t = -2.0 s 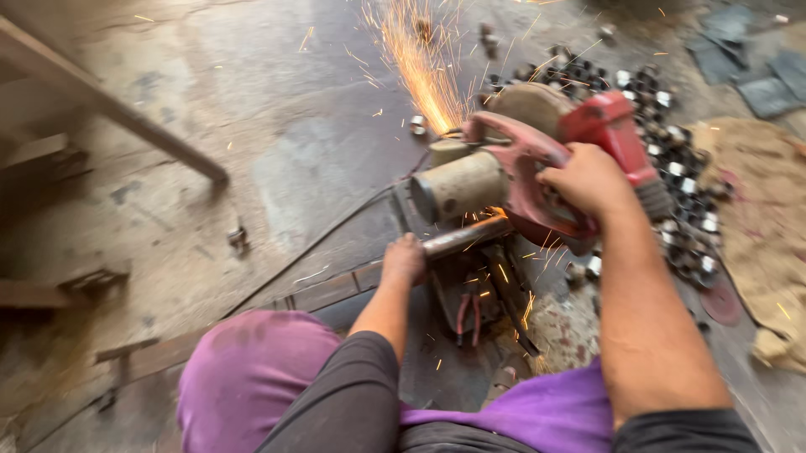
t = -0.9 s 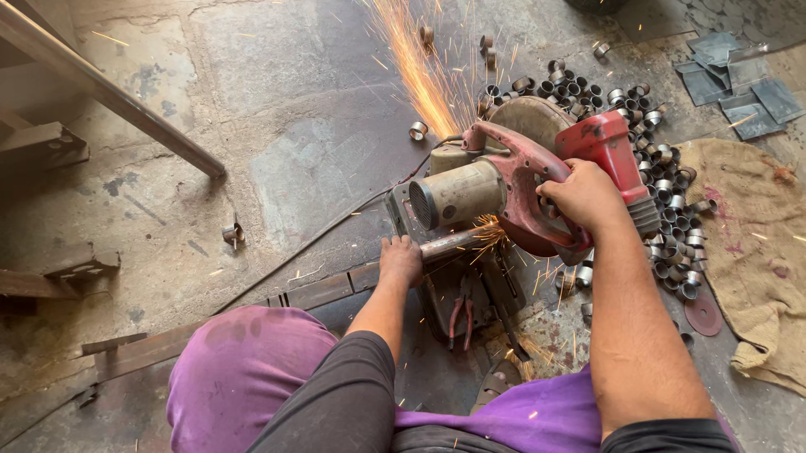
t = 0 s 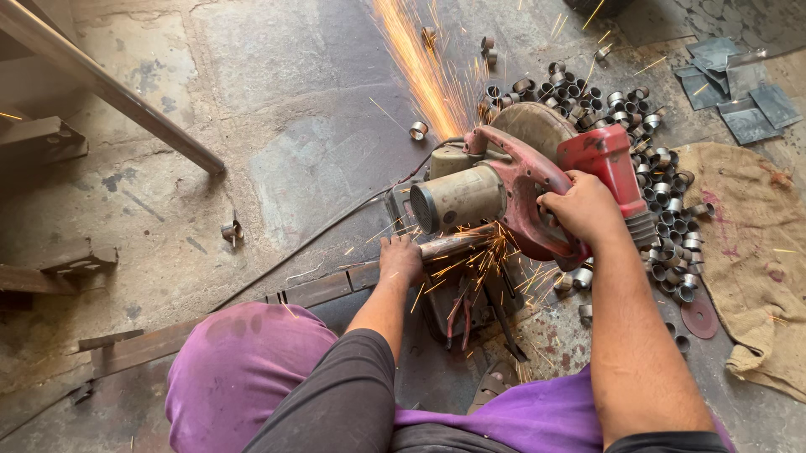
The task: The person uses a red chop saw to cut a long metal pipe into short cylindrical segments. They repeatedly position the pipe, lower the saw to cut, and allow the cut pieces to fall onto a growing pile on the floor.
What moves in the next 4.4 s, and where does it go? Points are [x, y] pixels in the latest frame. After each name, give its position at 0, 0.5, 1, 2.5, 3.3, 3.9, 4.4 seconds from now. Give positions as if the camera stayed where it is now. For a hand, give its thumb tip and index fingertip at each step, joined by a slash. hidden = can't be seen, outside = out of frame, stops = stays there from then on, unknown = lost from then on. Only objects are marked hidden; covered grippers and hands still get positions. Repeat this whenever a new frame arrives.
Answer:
red chop saw: [524, 191] [522, 195] [523, 198] [522, 204] [522, 205] [521, 210] [524, 182]
left hand: [417, 268]/[413, 251] [419, 272]/[413, 248] [417, 267]/[412, 249] [416, 265]/[413, 247] [417, 266]/[410, 242] [411, 249]/[411, 236] [402, 270]/[406, 253]
right hand: [543, 202]/[550, 192] [542, 209]/[553, 196] [543, 213]/[554, 199] [540, 230]/[550, 215] [540, 232]/[552, 216] [539, 242]/[550, 225] [532, 172]/[540, 164]

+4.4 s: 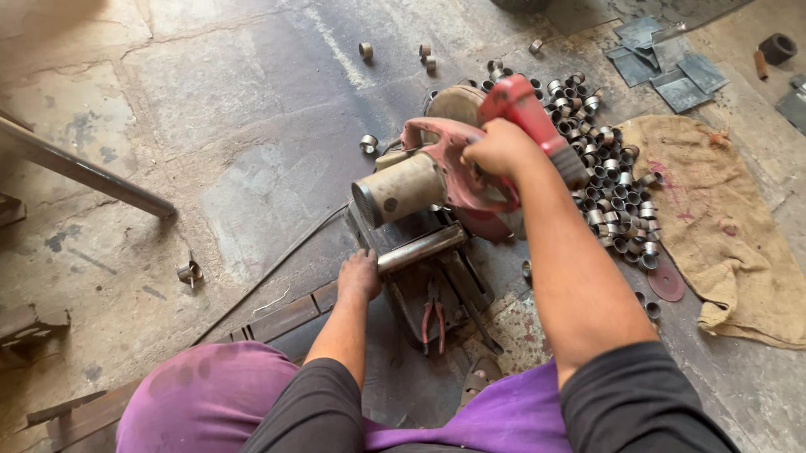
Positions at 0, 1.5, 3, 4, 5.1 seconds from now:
red chop saw: [463, 170] [456, 140] [453, 137] [455, 155] [460, 165]
metal pipe: [419, 249] [410, 222] [424, 206] [428, 247] [428, 240]
left hand: [370, 275]/[373, 258] [381, 263]/[382, 230] [411, 226]/[411, 212] [395, 279]/[393, 250] [393, 261]/[390, 249]
right hand: [468, 159]/[475, 152] [449, 117]/[461, 116] [449, 112]/[465, 105] [456, 133]/[471, 128] [461, 158]/[477, 157]

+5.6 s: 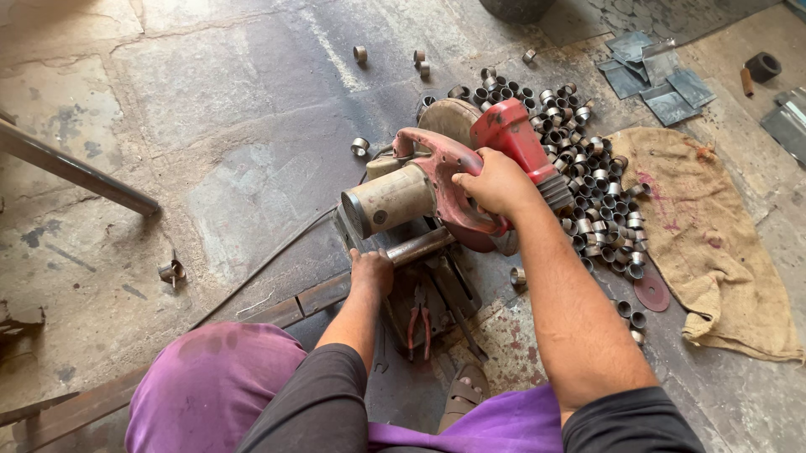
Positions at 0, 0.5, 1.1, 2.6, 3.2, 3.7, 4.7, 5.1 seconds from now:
red chop saw: [453, 180] [452, 182] [449, 180] [450, 183] [451, 186] [452, 190] [453, 199] [453, 200]
right hand: [455, 181]/[469, 171] [453, 188]/[467, 172] [452, 183]/[464, 171] [461, 194]/[470, 174] [464, 198]/[473, 175] [466, 202]/[474, 182] [470, 213]/[478, 189] [469, 216]/[476, 193]

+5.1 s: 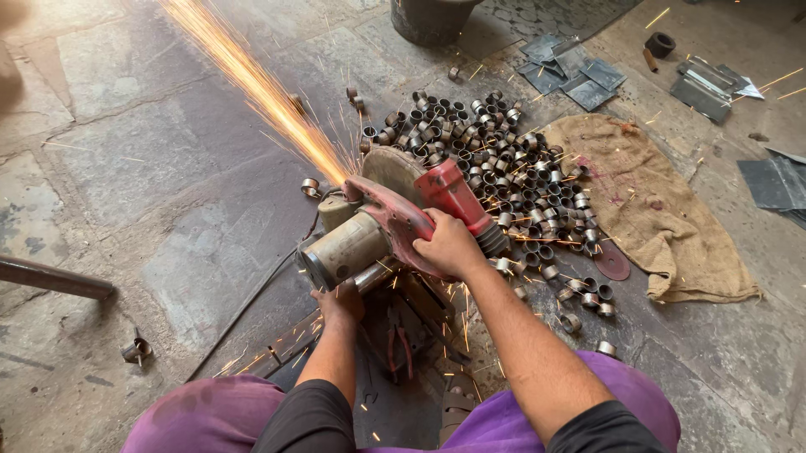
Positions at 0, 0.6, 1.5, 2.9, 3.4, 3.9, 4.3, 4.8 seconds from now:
red chop saw: [399, 229] [400, 232] [402, 234] [399, 231] [392, 214] stops
metal pipe: [373, 276] [373, 275] [373, 277] [370, 278] [384, 295] [374, 313] stops
red-handled pliers: [398, 345] [398, 345] [398, 345] [398, 345] [398, 345] [408, 354] [398, 347] [370, 357]
left hand: [354, 297]/[349, 288] [353, 295]/[348, 285] [354, 291]/[348, 277] [356, 299]/[348, 277] [358, 322]/[351, 283] [419, 387]/[405, 378] [411, 373]/[407, 360] [374, 372]/[372, 360]
right hand: [417, 242]/[420, 217] [418, 247]/[423, 220] [421, 252]/[427, 225] [423, 249]/[423, 227] [399, 203]/[398, 195] [393, 210]/[396, 201] [387, 210]/[390, 205] [386, 210]/[394, 198]

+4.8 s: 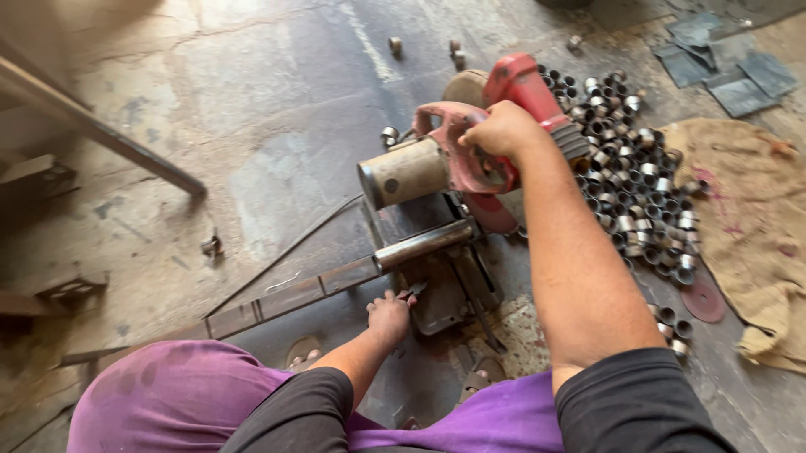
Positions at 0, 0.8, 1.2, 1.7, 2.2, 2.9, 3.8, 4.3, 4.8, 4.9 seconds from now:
red-handled pliers: [405, 297] [349, 273] [364, 272] [375, 269] [376, 270] [376, 266] stops
left hand: [406, 309]/[406, 299] [330, 292]/[334, 279] [355, 281]/[352, 271] [367, 277]/[362, 264] [371, 277]/[365, 264] [376, 273]/[367, 262] stops
right hand: [465, 144]/[475, 137] [469, 143]/[480, 138] [473, 148]/[481, 143] [474, 144]/[480, 135] [472, 146]/[480, 134] [480, 166]/[484, 159] [483, 172]/[492, 164] stops

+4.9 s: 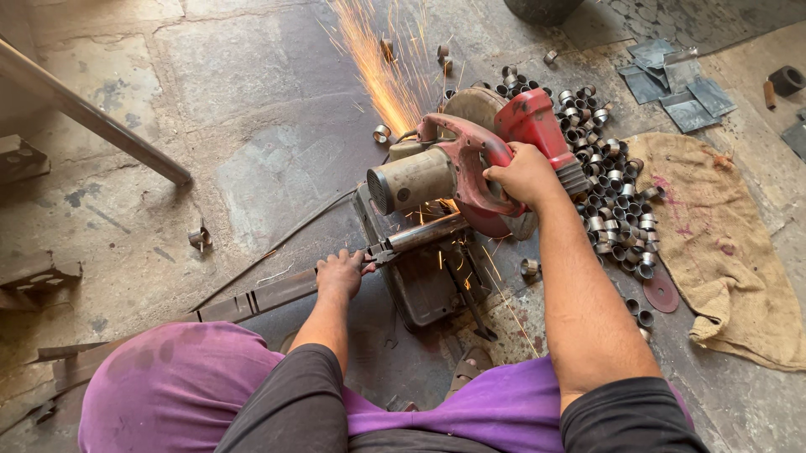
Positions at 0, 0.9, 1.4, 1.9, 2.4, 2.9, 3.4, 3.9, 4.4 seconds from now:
red chop saw: [472, 170] [468, 170] [472, 174] [471, 177] [472, 180] [472, 182] [473, 184] [472, 187] [472, 192]
right hand: [488, 175]/[495, 165] [488, 180]/[496, 171] [490, 187]/[498, 175] [491, 189]/[499, 180] [490, 194]/[498, 183] [491, 199]/[499, 185] [491, 205]/[499, 188] [492, 211]/[501, 191] [494, 216]/[503, 197]

